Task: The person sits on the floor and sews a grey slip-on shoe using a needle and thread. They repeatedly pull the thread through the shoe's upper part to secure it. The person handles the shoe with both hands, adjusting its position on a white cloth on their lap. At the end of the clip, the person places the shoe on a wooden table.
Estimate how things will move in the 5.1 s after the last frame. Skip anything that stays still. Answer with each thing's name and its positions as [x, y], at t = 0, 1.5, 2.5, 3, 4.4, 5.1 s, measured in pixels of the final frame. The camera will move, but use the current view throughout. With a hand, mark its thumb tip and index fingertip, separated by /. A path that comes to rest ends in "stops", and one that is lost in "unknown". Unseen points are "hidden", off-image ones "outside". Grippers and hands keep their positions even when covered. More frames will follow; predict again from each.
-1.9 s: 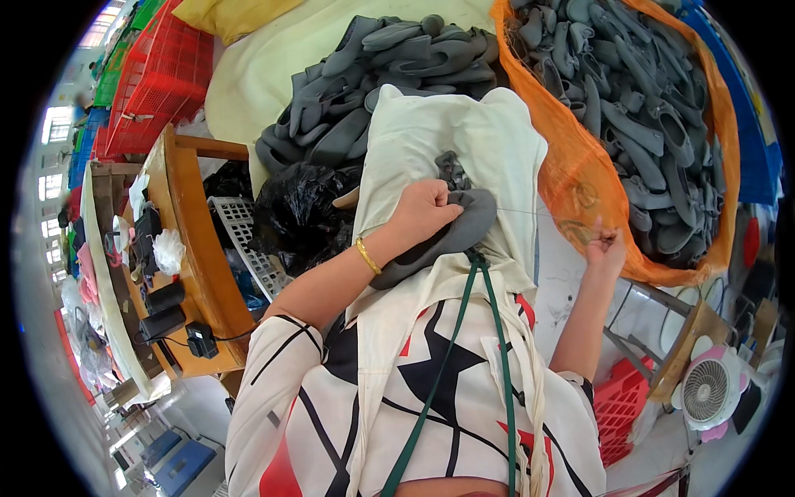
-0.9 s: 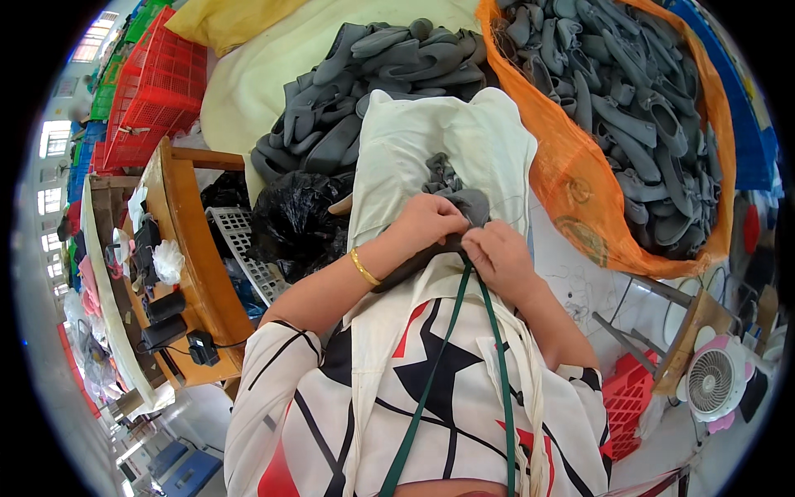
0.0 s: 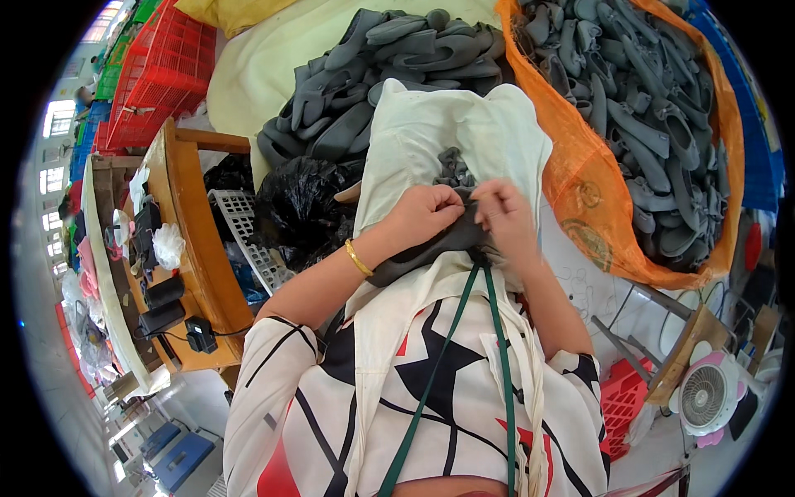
grey slip-on shoe: [435, 241] [441, 239] [438, 239] [436, 239] [437, 237] [495, 209]
sewing needle with thread: [476, 194] [506, 199] [486, 209] [477, 208] [492, 201] hidden
left hand: [460, 210]/[458, 212] [463, 198]/[457, 196] [464, 197]/[462, 200] [464, 199]/[460, 203] [459, 220]/[450, 214] [490, 211]/[484, 206]
right hand: [486, 193]/[485, 195] [517, 213]/[513, 206] [481, 226]/[495, 214] [477, 219]/[494, 217] [499, 200]/[504, 197] [554, 183]/[549, 172]

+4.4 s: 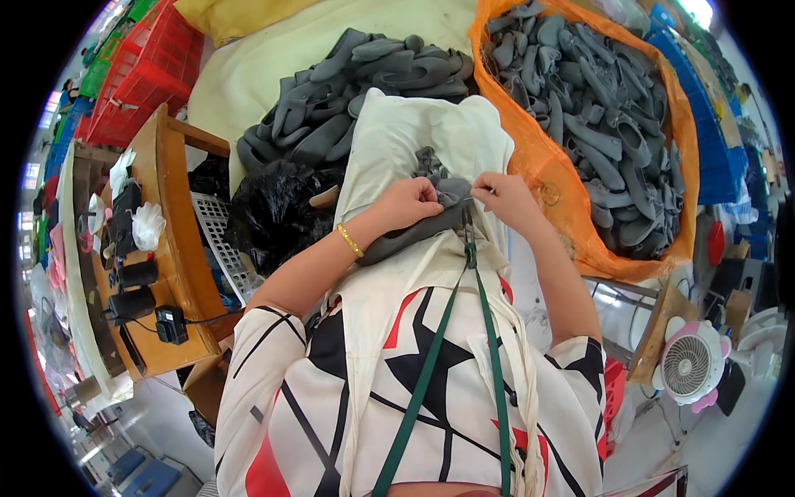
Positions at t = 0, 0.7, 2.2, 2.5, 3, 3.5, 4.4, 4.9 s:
grey slip-on shoe: [419, 226] [472, 202] [507, 105] hidden hidden hidden hidden hidden
left hand: [440, 210]/[431, 206] [468, 202]/[462, 200] [242, 174]/[238, 170] [82, 329]/[84, 326] [141, 329]/[136, 340] [139, 322]/[136, 332] stops
right hand: [477, 191]/[481, 190] [523, 181]/[519, 173] [496, 157]/[490, 156] [445, 136]/[443, 136] [360, 125]/[364, 126] [340, 127]/[346, 126] [334, 122]/[340, 121] [336, 121]/[342, 119]

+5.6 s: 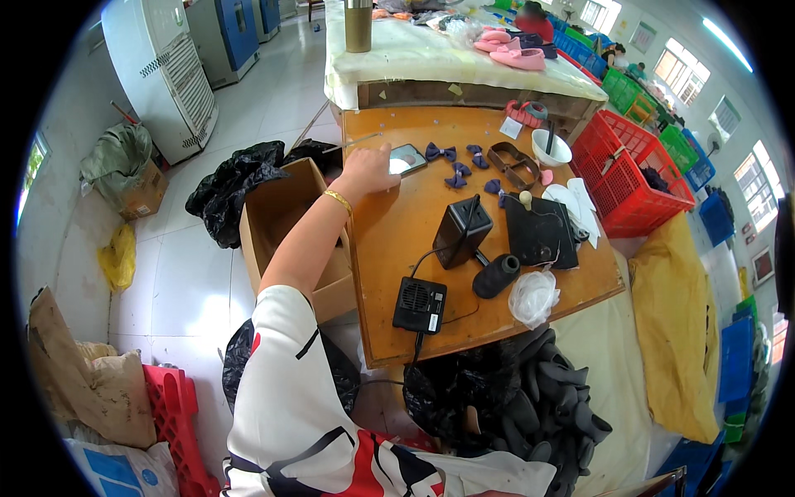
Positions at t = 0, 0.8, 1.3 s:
left hand: [394, 175]/[382, 157] [398, 173]/[382, 154] [538, 348]/[555, 339]
right hand: [548, 460]/[549, 457] [548, 473]/[549, 469] outside

